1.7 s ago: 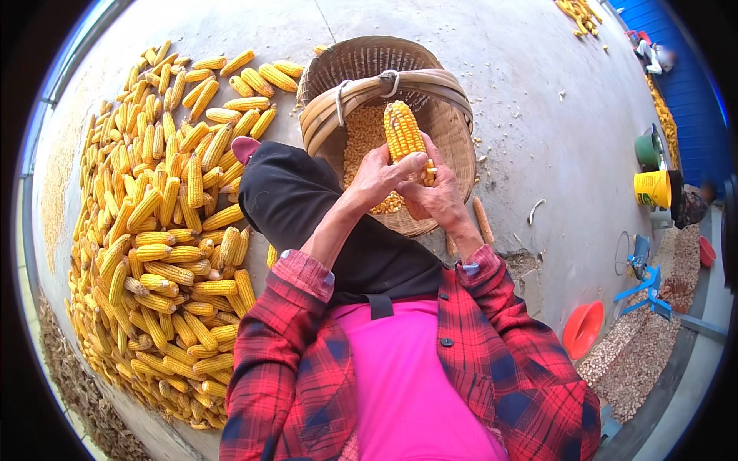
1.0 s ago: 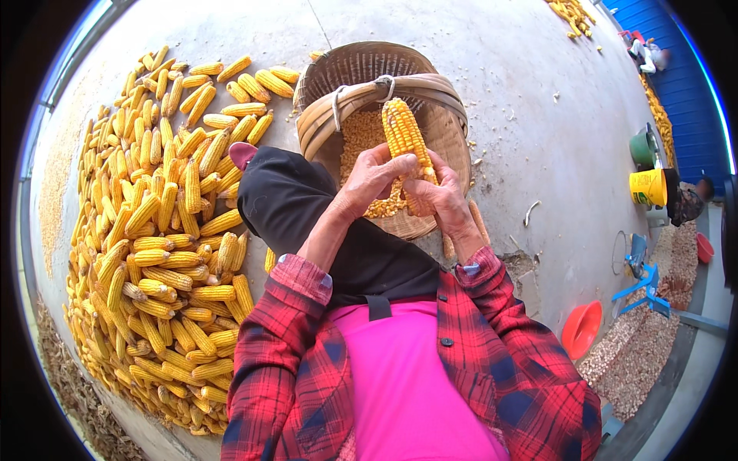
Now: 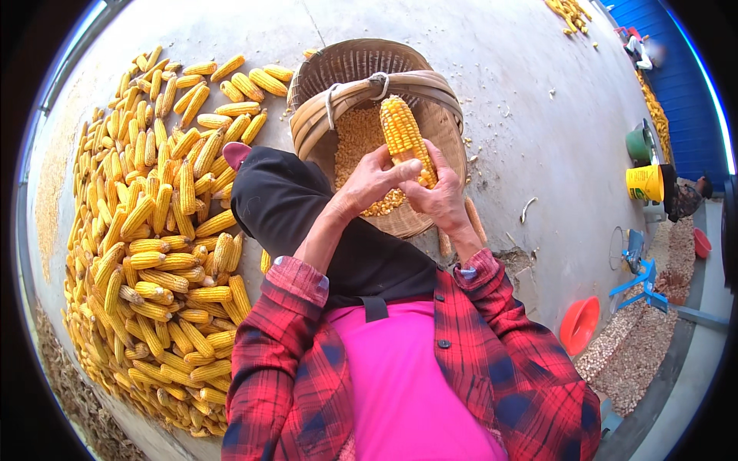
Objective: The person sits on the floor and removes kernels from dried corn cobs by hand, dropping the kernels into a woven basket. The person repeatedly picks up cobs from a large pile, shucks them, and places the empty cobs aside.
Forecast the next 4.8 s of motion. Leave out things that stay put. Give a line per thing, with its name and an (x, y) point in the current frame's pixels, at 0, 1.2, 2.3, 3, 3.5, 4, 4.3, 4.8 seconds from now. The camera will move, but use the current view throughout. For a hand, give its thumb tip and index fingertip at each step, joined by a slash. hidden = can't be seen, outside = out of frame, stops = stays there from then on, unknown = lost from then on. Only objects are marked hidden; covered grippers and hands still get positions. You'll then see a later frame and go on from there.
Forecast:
partly shelled yellow corn cob: (408, 148) (410, 173) (389, 184) (389, 188) (387, 188) (390, 193) (388, 189) (384, 189)
left hand: (418, 164)/(415, 154) (397, 138)/(406, 138) (388, 133)/(389, 139) (392, 136)/(392, 145) (391, 135)/(392, 144) (396, 139)/(401, 150) (391, 137)/(392, 148) (386, 134)/(387, 144)
right hand: (403, 181)/(416, 141) (420, 161)/(401, 152) (396, 163)/(381, 155) (411, 161)/(385, 158) (397, 172)/(382, 159) (393, 173)/(383, 158) (388, 173)/(381, 159) (391, 170)/(387, 149)

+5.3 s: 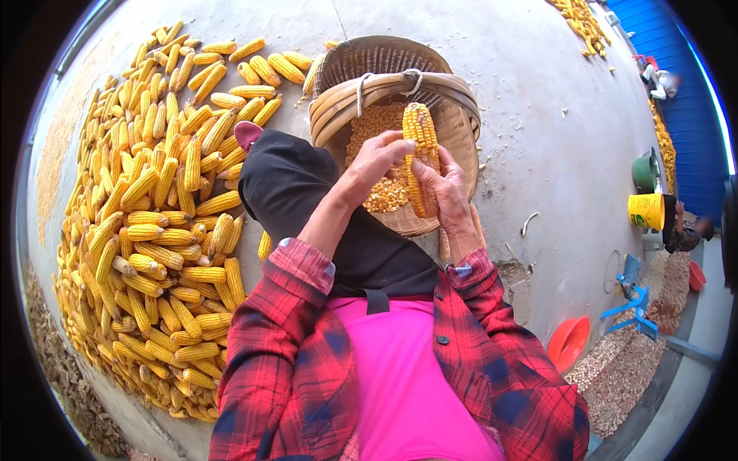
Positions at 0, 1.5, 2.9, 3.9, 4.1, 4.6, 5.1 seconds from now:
left hand: (411, 142)/(413, 142) (424, 147)/(421, 155) (425, 151)/(425, 157) (424, 154)/(423, 159) (423, 150)/(420, 161) (427, 156)/(427, 157) (431, 159)/(430, 156)
right hand: (412, 166)/(417, 142) (413, 183)/(418, 147) (412, 185)/(432, 139) (413, 189)/(430, 144) (410, 191)/(432, 143) (407, 193)/(430, 147) (418, 187)/(441, 149)

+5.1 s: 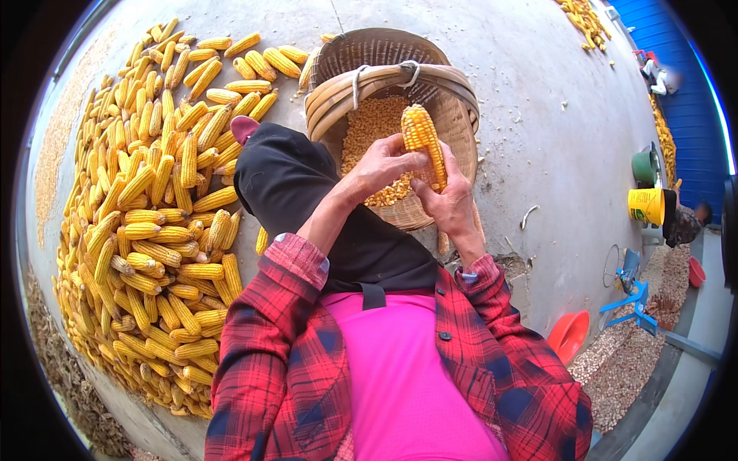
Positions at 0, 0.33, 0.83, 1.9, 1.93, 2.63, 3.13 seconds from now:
partly shelled yellow corn cob: (426, 158) (432, 167) (435, 146) (434, 151) stops
left hand: (428, 152)/(427, 148) (425, 142)/(426, 135) (437, 176)/(423, 142) (437, 196)/(424, 191) (436, 196)/(423, 190) (433, 195)/(426, 195) (437, 195)/(426, 185)
right hand: (415, 180)/(438, 142) (431, 167)/(425, 157) (447, 127)/(441, 122) (435, 135)/(437, 122) (430, 136)/(436, 124) (463, 137)/(455, 107) (444, 122)/(443, 122)

